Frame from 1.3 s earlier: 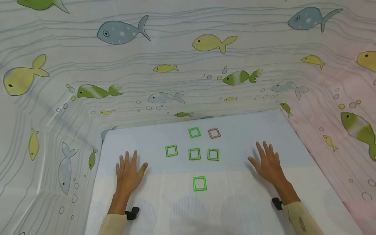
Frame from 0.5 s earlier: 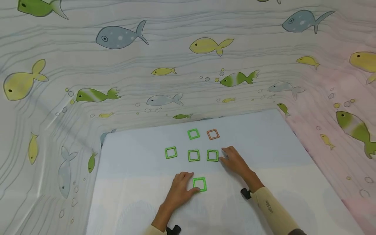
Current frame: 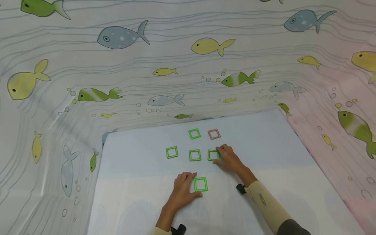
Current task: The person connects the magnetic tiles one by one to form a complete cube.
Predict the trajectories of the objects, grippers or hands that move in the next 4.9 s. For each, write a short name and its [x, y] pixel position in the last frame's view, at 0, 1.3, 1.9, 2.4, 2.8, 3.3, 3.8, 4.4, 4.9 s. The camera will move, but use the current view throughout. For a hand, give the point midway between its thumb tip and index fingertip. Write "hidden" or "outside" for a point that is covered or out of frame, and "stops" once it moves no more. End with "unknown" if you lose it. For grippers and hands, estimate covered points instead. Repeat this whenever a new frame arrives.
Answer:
green square magnetic tile: [214, 155] [216, 154] [204, 170] [202, 172] stops
right hand: [212, 156] [214, 161] [204, 175] [202, 177] stops

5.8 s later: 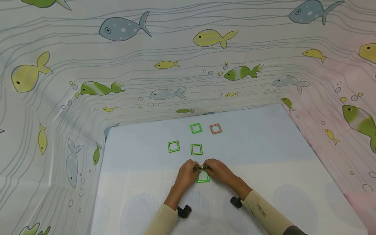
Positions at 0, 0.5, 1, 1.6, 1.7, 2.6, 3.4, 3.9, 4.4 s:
green square magnetic tile: [196, 149] [196, 149] [196, 149] [196, 148] [197, 149] [212, 155] [211, 164] stops
right hand: [200, 170] [200, 170] [204, 159] [192, 149] [193, 150] [209, 160] [209, 170] [207, 171] [206, 171]

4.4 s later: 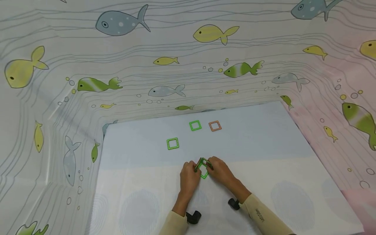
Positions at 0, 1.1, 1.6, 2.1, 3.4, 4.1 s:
right hand: [205, 168] [203, 168] [201, 168] [206, 161] [173, 140] [169, 144]

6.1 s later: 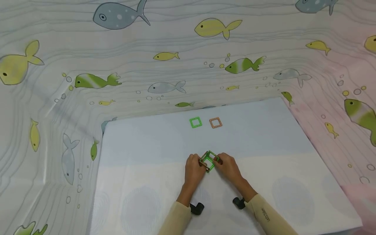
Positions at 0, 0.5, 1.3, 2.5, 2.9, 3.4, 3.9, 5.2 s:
green square magnetic tile: [204, 164] [204, 165] [205, 166] [206, 170] [207, 171] [208, 172] [209, 171] [211, 169]
green square magnetic tile: [204, 157] [204, 157] [204, 157] [203, 160] [202, 163] stops
green square magnetic tile: [215, 157] [214, 157] [213, 158] [212, 159] [210, 159] [208, 158] stops
right hand: [211, 163] [210, 163] [210, 163] [209, 164] [207, 164] [210, 161] [220, 135] [213, 125]

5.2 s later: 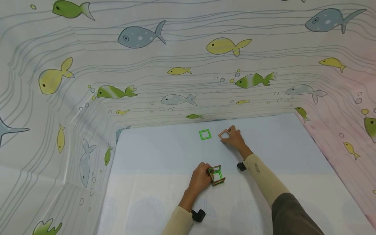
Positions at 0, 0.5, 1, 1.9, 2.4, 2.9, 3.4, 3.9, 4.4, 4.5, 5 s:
green square magnetic tile: [219, 181] [219, 182] [220, 179] [220, 177] [220, 176] [220, 176] [220, 175] [221, 175] [225, 173] stops
orange square magnetic tile: [225, 135] [226, 135] [232, 141] [228, 163] [224, 166] [222, 166] stops
right hand: [223, 136] [225, 135] [230, 144] [226, 169] [224, 172] [223, 174] [222, 175] [221, 174] [222, 170] stops

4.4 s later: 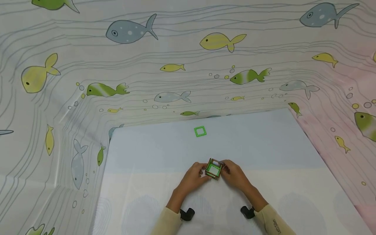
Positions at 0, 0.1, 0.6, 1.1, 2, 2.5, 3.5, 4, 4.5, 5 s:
bright green square magnetic tile: [200, 131] [200, 131] [200, 131] [200, 131] [200, 131] [200, 132] [210, 136] [216, 143] [218, 159] [214, 167]
right hand: [217, 168] [217, 167] [216, 167] [216, 165] [205, 135] [199, 131] [208, 135] [214, 144] [216, 161] [212, 168]

